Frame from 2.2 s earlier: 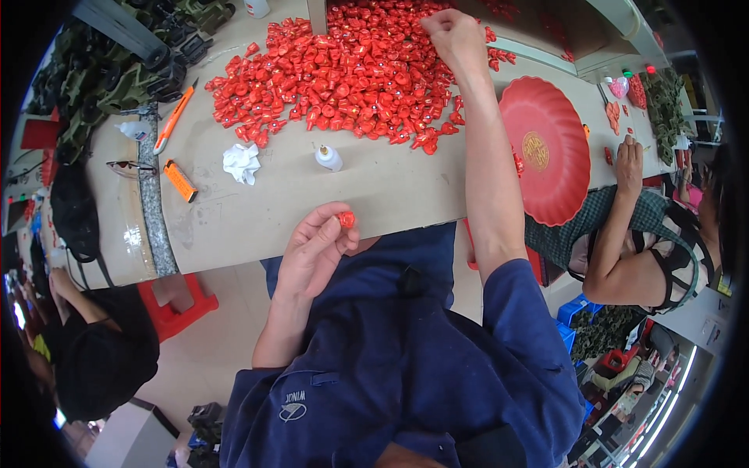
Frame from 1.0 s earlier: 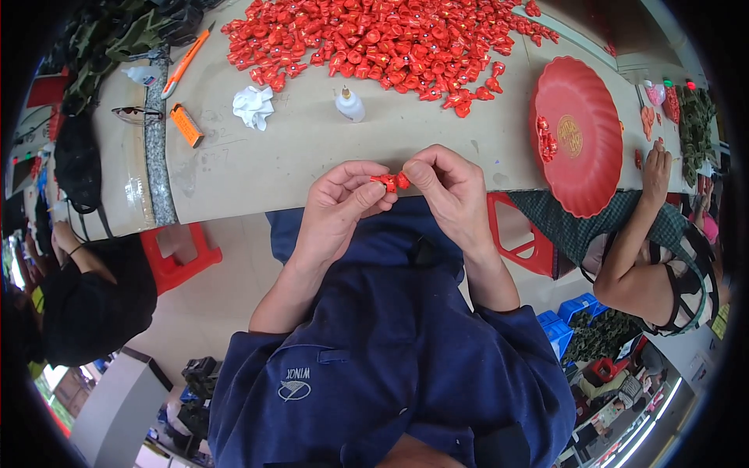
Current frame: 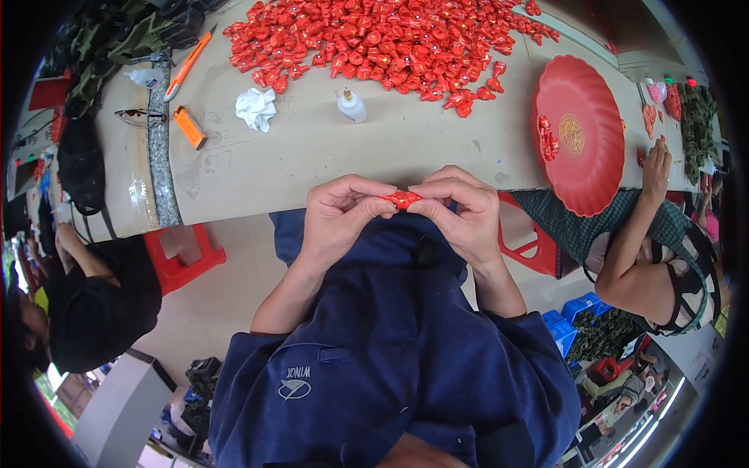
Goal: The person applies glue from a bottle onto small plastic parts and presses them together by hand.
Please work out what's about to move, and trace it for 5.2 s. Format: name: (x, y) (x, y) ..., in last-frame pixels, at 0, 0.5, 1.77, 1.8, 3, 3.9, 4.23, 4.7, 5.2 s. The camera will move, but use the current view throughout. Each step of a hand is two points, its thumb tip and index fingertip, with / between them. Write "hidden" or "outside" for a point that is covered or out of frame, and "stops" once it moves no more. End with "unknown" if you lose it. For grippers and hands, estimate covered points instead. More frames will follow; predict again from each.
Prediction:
small glue bottle with yellow nozzle: (351, 106) (351, 106) (351, 106) (351, 106) (357, 106) (436, 191) stops
small red plastic part: hidden hidden hidden hidden (313, 147) (363, 176) stops
left hand: (386, 200)/(390, 189) (382, 202)/(386, 192) (379, 199)/(382, 187) (380, 199)/(382, 187) (296, 148)/(303, 120) (346, 173)/(363, 156) stops
right hand: (413, 207)/(413, 189) (410, 205)/(410, 192) (406, 201)/(405, 188) (406, 201)/(406, 188) (357, 127)/(362, 90) (420, 207)/(427, 171) (424, 201)/(426, 169) (424, 205)/(430, 171) (424, 199)/(432, 166)

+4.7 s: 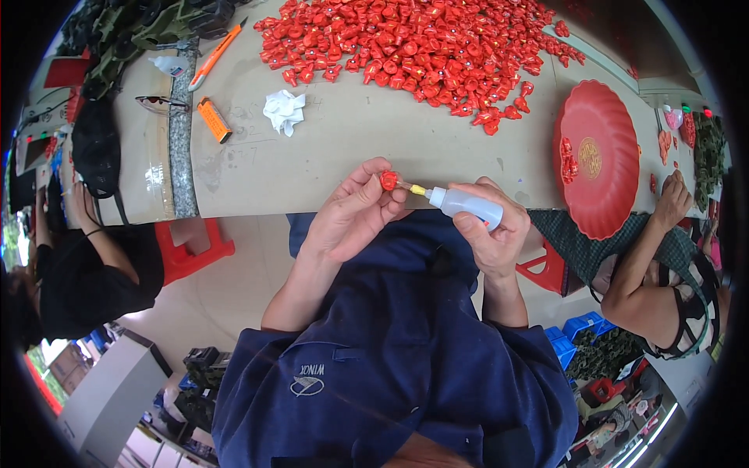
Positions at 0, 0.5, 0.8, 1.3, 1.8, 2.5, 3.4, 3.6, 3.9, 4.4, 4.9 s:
small glue bottle with yellow nozzle: (466, 207) (464, 202) (466, 202) (464, 207) (466, 206) (473, 184) (382, 110) stops
small red plastic part: (389, 180) (390, 181) (388, 178) (384, 175) (384, 176) (389, 184) (379, 190) (378, 189) (389, 186) (412, 171) (387, 163)
left hand: (372, 176)/(389, 165) (373, 178)/(388, 165) (372, 177)/(385, 163) (369, 176)/(381, 160) (370, 175)/(383, 163) (372, 183)/(386, 171) (364, 188)/(376, 176) (363, 190)/(375, 177) (376, 188)/(387, 174) (409, 177)/(408, 159) (386, 171)/(382, 153)
right hand: (447, 219)/(456, 186) (448, 213)/(459, 181) (452, 211)/(459, 181) (448, 217)/(458, 185) (449, 219)/(458, 187) (451, 195)/(463, 162) (493, 2)/outside outside (496, 55)/(487, 53) (451, 140)/(443, 145) (493, 128)/(486, 124)

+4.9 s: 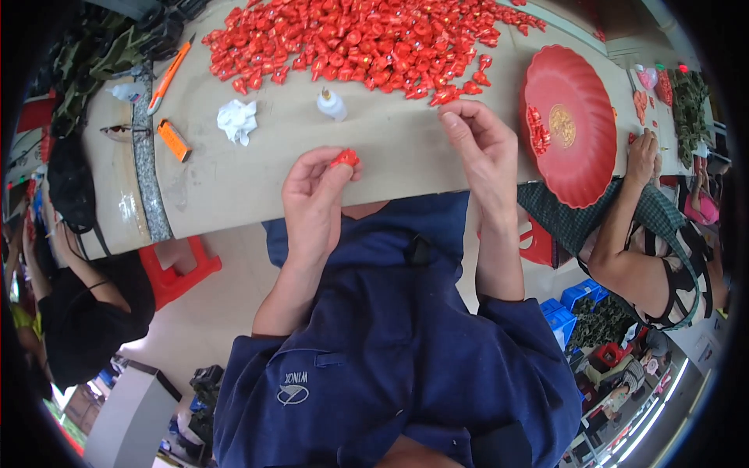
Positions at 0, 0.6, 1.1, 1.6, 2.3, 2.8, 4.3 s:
small red plastic part: (345, 159) (345, 162) (374, 182) (389, 191) (400, 205) (404, 218) (407, 244)
small red plastic part: hidden hidden (428, 155) (405, 186) (419, 204) (428, 220) (446, 255)
left hand: (345, 167)/(340, 149) (339, 170)/(338, 152) (366, 188)/(368, 171) (387, 202)/(382, 181) (393, 208)/(392, 197) (400, 222)/(400, 212) (408, 250)/(407, 234)
right hand: (451, 109)/(444, 106) outside (436, 153)/(422, 145) (413, 185)/(404, 174) (424, 208)/(418, 193) (438, 224)/(431, 211) (445, 265)/(446, 256)

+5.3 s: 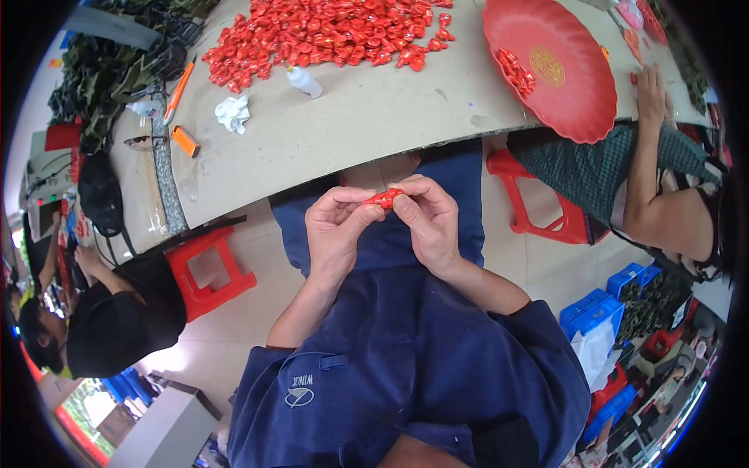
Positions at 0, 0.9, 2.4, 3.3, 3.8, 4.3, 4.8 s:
small red plastic part: (379, 200) (242, 188) hidden (264, 187) (301, 178) (308, 173) (288, 178)
small red plastic part: (393, 197) (246, 180) hidden (271, 182) (308, 174) (313, 168) (293, 173)
crumpled white tissue: (232, 112) (235, 138) (242, 166) (246, 131) stops
left hand: (374, 207)/(368, 194) (241, 196)/(237, 185) (261, 192)/(253, 188) (267, 196)/(257, 195) (299, 186)/(292, 182) (307, 189)/(299, 178) (292, 193)/(278, 179)
right hand: (400, 201)/(394, 190) (239, 146)/(230, 130) (260, 181)/(251, 167) (283, 162)/(274, 153) (320, 181)/(311, 166) (324, 174)/(316, 164) (306, 176)/(297, 165)

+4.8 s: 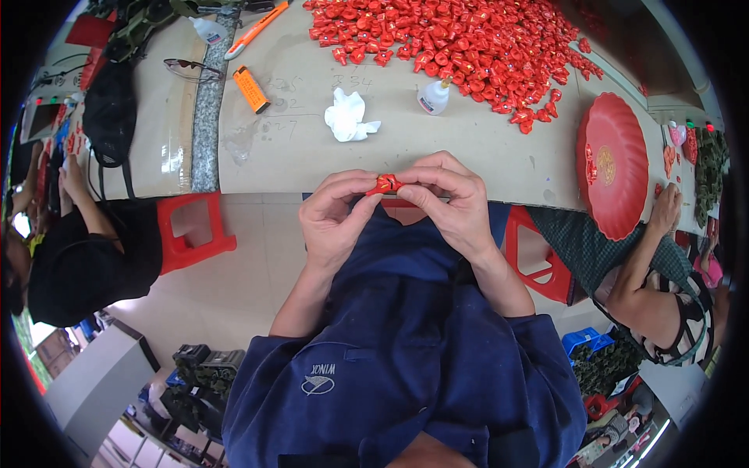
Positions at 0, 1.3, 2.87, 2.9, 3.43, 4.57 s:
small glue bottle with yellow nozzle: (434, 96) (434, 96) (534, 211) (534, 211) (519, 210) (519, 212)
small red plastic part: (382, 184) (466, 183) (550, 168) stops
small red plastic part: (394, 183) (482, 187) (559, 167) stops
left hand: (377, 198)/(372, 181) (451, 199)/(451, 176) (431, 173)/(444, 155) (431, 174)/(443, 157) (434, 177)/(447, 163) (436, 176)/(449, 164)
right hand: (406, 192)/(401, 176) (496, 194)/(501, 185) (510, 216)/(527, 186) (508, 218)/(525, 187) (495, 218)/(507, 186) (494, 221)/(508, 191)

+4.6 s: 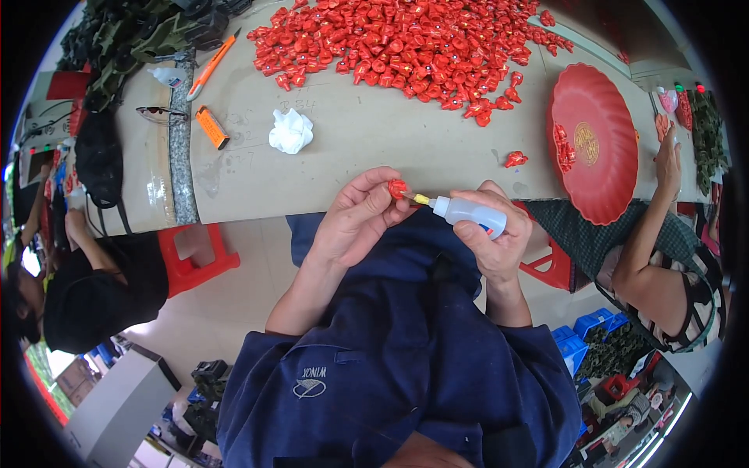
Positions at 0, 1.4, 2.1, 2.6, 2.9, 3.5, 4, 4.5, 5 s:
small glue bottle with yellow nozzle: (469, 215) (466, 215) (468, 210) (468, 211) (468, 211) (465, 219) (430, 142) (390, 116) (390, 116)
small red plastic part: (397, 188) (388, 184) (392, 186) (394, 187) (391, 186) (388, 184) (381, 193) (376, 197) (393, 194)
left hand: (382, 188)/(395, 173) (376, 187)/(384, 170) (377, 189)/(387, 174) (378, 189)/(389, 176) (376, 190)/(388, 174) (374, 187)/(385, 170) (364, 195)/(378, 180) (361, 198)/(373, 185) (378, 193)/(391, 183)

